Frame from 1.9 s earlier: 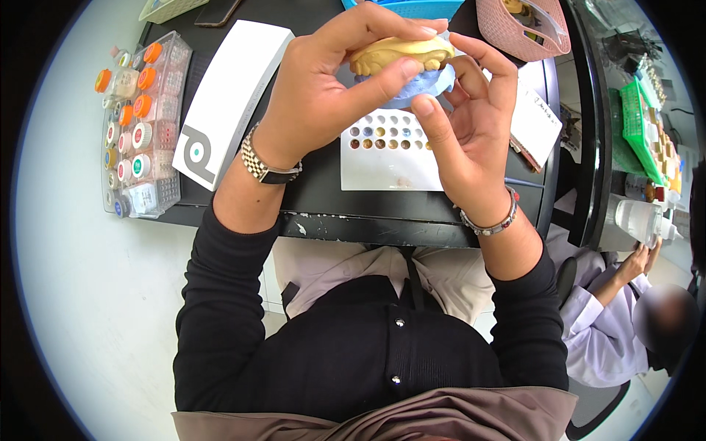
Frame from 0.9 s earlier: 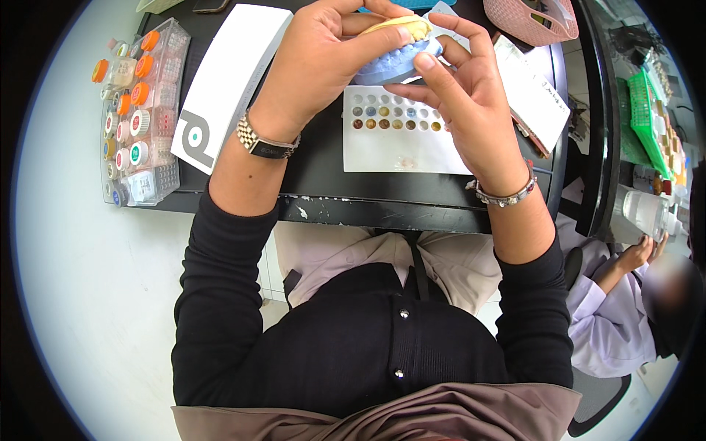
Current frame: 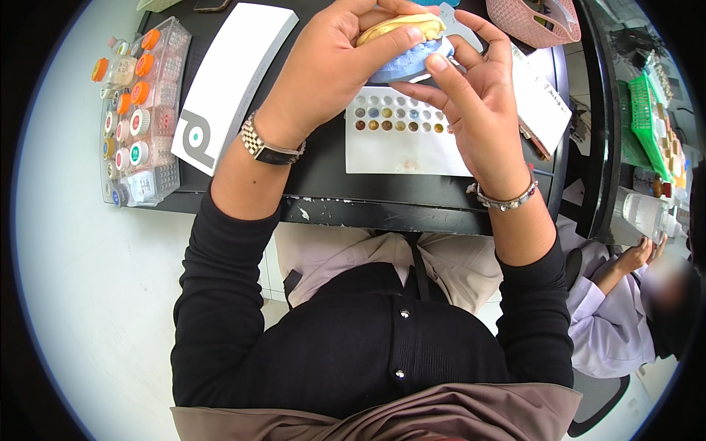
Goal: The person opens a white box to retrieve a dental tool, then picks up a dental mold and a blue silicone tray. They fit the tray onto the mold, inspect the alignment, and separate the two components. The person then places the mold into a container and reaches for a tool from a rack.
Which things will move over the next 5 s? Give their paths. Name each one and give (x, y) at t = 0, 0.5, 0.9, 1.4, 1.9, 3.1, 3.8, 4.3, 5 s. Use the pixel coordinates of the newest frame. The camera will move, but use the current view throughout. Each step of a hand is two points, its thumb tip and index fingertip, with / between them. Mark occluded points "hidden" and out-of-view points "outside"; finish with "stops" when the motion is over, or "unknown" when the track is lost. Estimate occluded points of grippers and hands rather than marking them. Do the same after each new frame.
yellow dental mold: (402, 28) (402, 30) (407, 29) (389, 27) (388, 28) (399, 36) (407, 37) outside outside
blue dental mold: (410, 62) (422, 61) (418, 63) (435, 68) (521, 15) outside stops
small dental crown: hidden hidden hidden hidden hidden hidden (448, 26) (508, 10) (498, 16)
left hand: (424, 27)/(425, 17) (422, 35)/(419, 15) (422, 32)/(419, 20) (376, 1)/(410, 2) outside/(422, 10) (384, 10)/(431, 7) (420, 39)/(435, 25) outside outside
right hand: (436, 56)/(459, 14) (428, 62)/(460, 15) (429, 66)/(463, 15) (475, 63)/(473, 12) (565, 44)/(551, 16) (421, 15)/outside (460, 30)/(465, 15) (506, 20)/(509, 12) (495, 28)/(504, 15)

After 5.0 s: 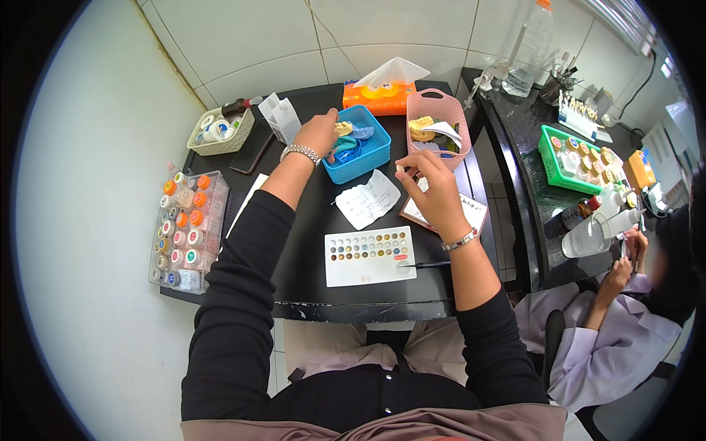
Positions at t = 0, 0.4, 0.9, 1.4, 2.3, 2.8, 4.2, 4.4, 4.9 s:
small dental crown: (399, 169) (397, 169) (379, 272) (368, 323) (329, 253) hidden hidden hidden hidden
left hand: (334, 134)/(334, 123) (342, 135)/(339, 118) (375, 289)/(379, 261) (364, 336)/(368, 311) (319, 252)/(325, 247) (300, 247)/(301, 242) (288, 265)/(290, 265) (289, 260)/(292, 261) (289, 259)/(293, 262)
right hand: (400, 178)/(403, 166) (398, 178)/(401, 167) (396, 266)/(373, 267) (379, 324)/(366, 321) (571, 69)/(575, 67) (591, 74)/(594, 76) (580, 96)/(583, 94) stops

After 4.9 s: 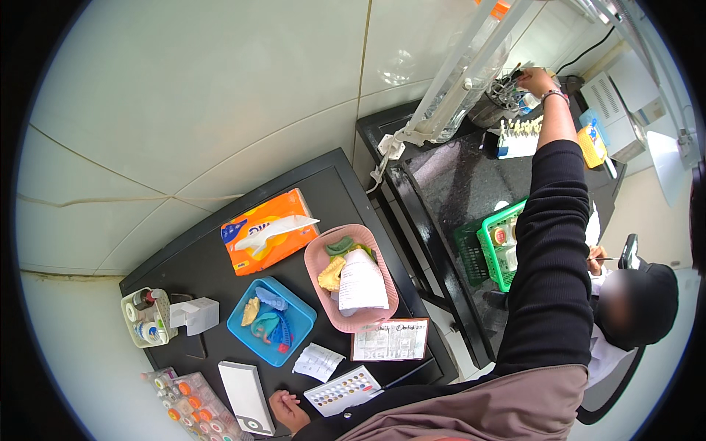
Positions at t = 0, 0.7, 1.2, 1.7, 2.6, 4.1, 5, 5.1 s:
metal tweezers: hidden hidden hidden hidden (512, 79) outside (395, 434) (394, 433)
left hand: (282, 395)/(285, 393) (285, 396)/(287, 393) (285, 398)/(287, 395) (286, 396)/(289, 393) (285, 396)/(288, 393) (341, 438)/(351, 426) (395, 435)/(396, 425) (398, 436)/(396, 424)
right hand: (519, 82)/(519, 78) (514, 67)/(512, 61) (519, 63)/(525, 62) (519, 100)/(515, 92) (516, 68)/(518, 69) outside outside/(390, 440) outside/(394, 436)

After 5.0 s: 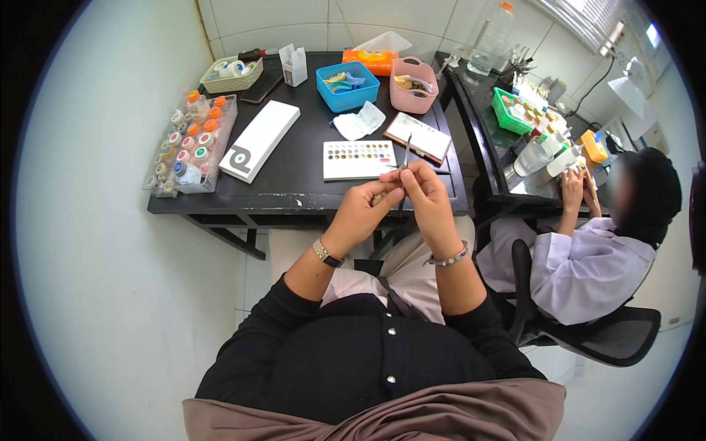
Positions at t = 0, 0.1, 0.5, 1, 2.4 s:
metal tweezers: (405, 169) (403, 172) (410, 174) (411, 181) (477, 179)
left hand: (397, 193)/(398, 198) (401, 193)/(401, 193) (403, 187)/(403, 189) (401, 189)/(409, 201) (347, 187)/(355, 177)
right hand: (405, 171)/(395, 175) (403, 176)/(400, 181) (407, 176)/(409, 181) (408, 183)/(411, 183) (482, 175)/(470, 177)

